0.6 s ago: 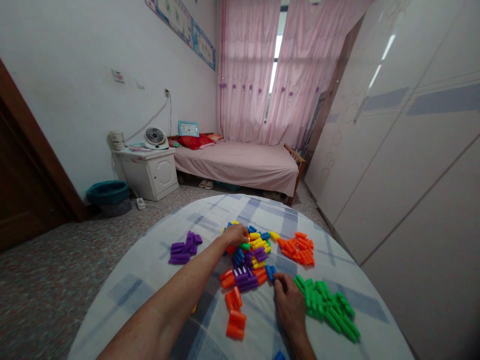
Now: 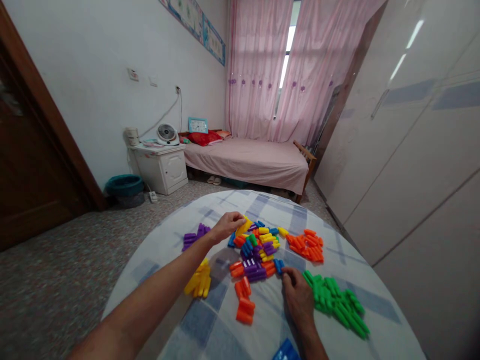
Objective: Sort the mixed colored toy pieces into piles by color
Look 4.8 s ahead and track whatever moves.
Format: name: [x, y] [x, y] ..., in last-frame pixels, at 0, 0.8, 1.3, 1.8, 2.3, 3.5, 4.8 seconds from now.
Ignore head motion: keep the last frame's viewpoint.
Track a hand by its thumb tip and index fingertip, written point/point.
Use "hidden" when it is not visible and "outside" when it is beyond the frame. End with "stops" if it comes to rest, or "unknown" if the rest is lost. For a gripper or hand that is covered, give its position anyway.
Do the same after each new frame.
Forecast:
yellow toy block: [243, 226] [197, 263] stops
purple toy block: [256, 273] [256, 273] [256, 273] [256, 273] [256, 273] [261, 276] [214, 231]
left hand: [246, 221]/[245, 225] [194, 248]/[187, 233] [212, 237]/[203, 225] [219, 229]/[216, 220] [240, 243]/[243, 240] [270, 258]/[272, 248] [227, 240]/[230, 232]

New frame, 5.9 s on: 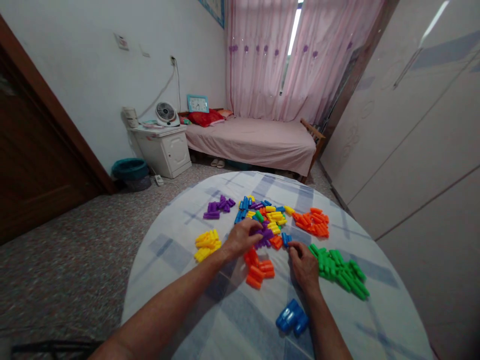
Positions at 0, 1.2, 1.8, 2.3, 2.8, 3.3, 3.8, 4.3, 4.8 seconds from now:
purple toy block: [259, 240] [219, 219] [219, 219] hidden hidden hidden hidden hidden hidden
purple toy block: [259, 238] [259, 238] [260, 238] [221, 208] [219, 213] hidden hidden hidden hidden
purple toy block: hidden hidden hidden [267, 241] [267, 241] [267, 236] [267, 232] [217, 207] [200, 212]
left hand: [259, 235]/[261, 230] [260, 243]/[256, 232] [261, 246]/[262, 236] [226, 212]/[227, 205] [251, 233]/[255, 230] [268, 244]/[271, 240] [263, 235]/[267, 233] [221, 205]/[222, 205] [251, 234]/[245, 221]

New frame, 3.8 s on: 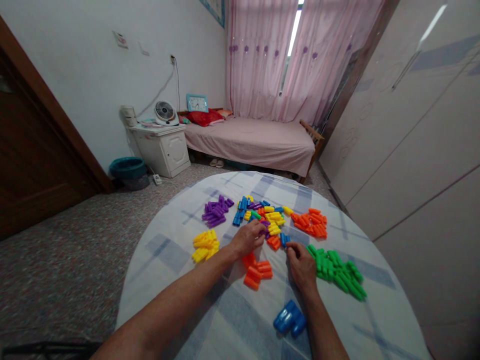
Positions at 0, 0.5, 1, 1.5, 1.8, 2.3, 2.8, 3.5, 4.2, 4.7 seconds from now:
purple toy block: [265, 232] [216, 206] [198, 212] stops
blue toy block: [285, 240] [285, 240] [285, 240] [285, 240] [284, 239] [287, 244] [292, 292] [291, 300] [290, 309] hidden
blue toy block: hidden [254, 224] [254, 224] [254, 224] [254, 224] [254, 224] [254, 224] [256, 223] [284, 288] [275, 280]
left hand: [261, 235]/[265, 234] [219, 204]/[220, 205] [249, 234]/[243, 222] [249, 228]/[248, 221] [249, 228]/[248, 221] [249, 229]/[249, 223] [249, 228]/[251, 223] [248, 226]/[252, 224] [248, 227]/[250, 222] [242, 222]/[241, 214]
right hand: [291, 249]/[287, 246] [290, 248]/[286, 245] [291, 249]/[287, 246] [288, 249]/[292, 236] [284, 247]/[289, 235] [291, 253]/[288, 242] [304, 305]/[295, 283] [257, 225]/[259, 223] [293, 296]/[291, 290] [263, 236]/[260, 229]

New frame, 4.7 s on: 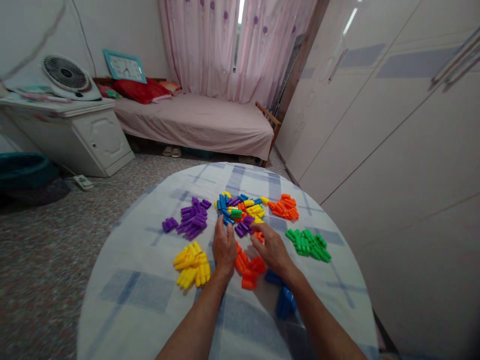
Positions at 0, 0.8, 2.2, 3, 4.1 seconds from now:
blue toy block: [227, 217] [234, 217] [288, 284] [285, 286] hidden
orange toy block: [257, 265] [257, 265] [257, 265] [271, 248] [277, 201]
right hand: [254, 237]/[249, 230] [240, 226]/[241, 224] [293, 294]/[285, 271] [271, 254]/[268, 242] [266, 204]/[264, 200]

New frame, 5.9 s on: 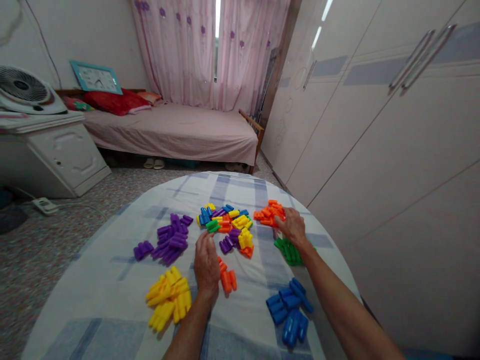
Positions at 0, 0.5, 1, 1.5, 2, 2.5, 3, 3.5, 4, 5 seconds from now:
orange toy block: [280, 218] [287, 228] stops
orange toy block: [229, 281] [229, 281] [236, 272] [283, 209] [276, 208] hidden hidden hidden hidden hidden
orange toy block: [247, 251] [247, 251] [247, 251] [247, 251] [247, 251] [261, 243] [276, 218] [257, 232] stops
orange toy block: [221, 266] [221, 266] [221, 266] [221, 266] [221, 266] [221, 266] [221, 266] [224, 266] [245, 240] hidden
right hand: [277, 217]/[281, 211] [248, 261]/[245, 252] [237, 278]/[233, 269] [282, 209]/[282, 206] [254, 244]/[256, 235] [263, 246]/[262, 239] [273, 220]/[275, 211] [225, 274]/[223, 259] [245, 247]/[243, 237] [257, 236]/[253, 229]

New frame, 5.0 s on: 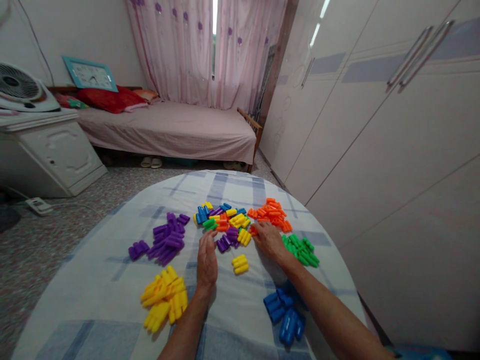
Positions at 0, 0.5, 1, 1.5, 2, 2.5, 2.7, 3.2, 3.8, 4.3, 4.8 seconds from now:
purple toy block: [138, 250] [138, 250] [138, 250] [138, 250] [138, 250] [138, 250] [138, 250] [138, 250] [138, 250] [145, 239] [140, 254]
orange toy block: [254, 230] [270, 204] [274, 209] hidden hidden hidden hidden hidden hidden hidden hidden
yellow toy block: [240, 264] [240, 264] [240, 264] [248, 273] [202, 290] [146, 302] [163, 292] hidden hidden hidden hidden
purple toy block: [223, 244] [223, 244] [223, 244] [223, 244] [223, 244] [223, 244] [223, 244] [223, 244] [218, 242] [155, 238] [154, 245]
left hand: [208, 239]/[217, 232] [209, 238]/[218, 233] [223, 244]/[228, 237] [250, 276]/[250, 263] [206, 290]/[209, 270] [148, 296]/[145, 276] [148, 297]/[149, 275] [225, 256]/[224, 239] [217, 247]/[216, 234] [152, 235]/[149, 229] [225, 242]/[232, 228]
right hand: [254, 235]/[251, 228] [272, 203]/[270, 201] [313, 262]/[306, 255] [314, 279]/[303, 271] [310, 283]/[302, 271] [309, 285]/[299, 271] stops

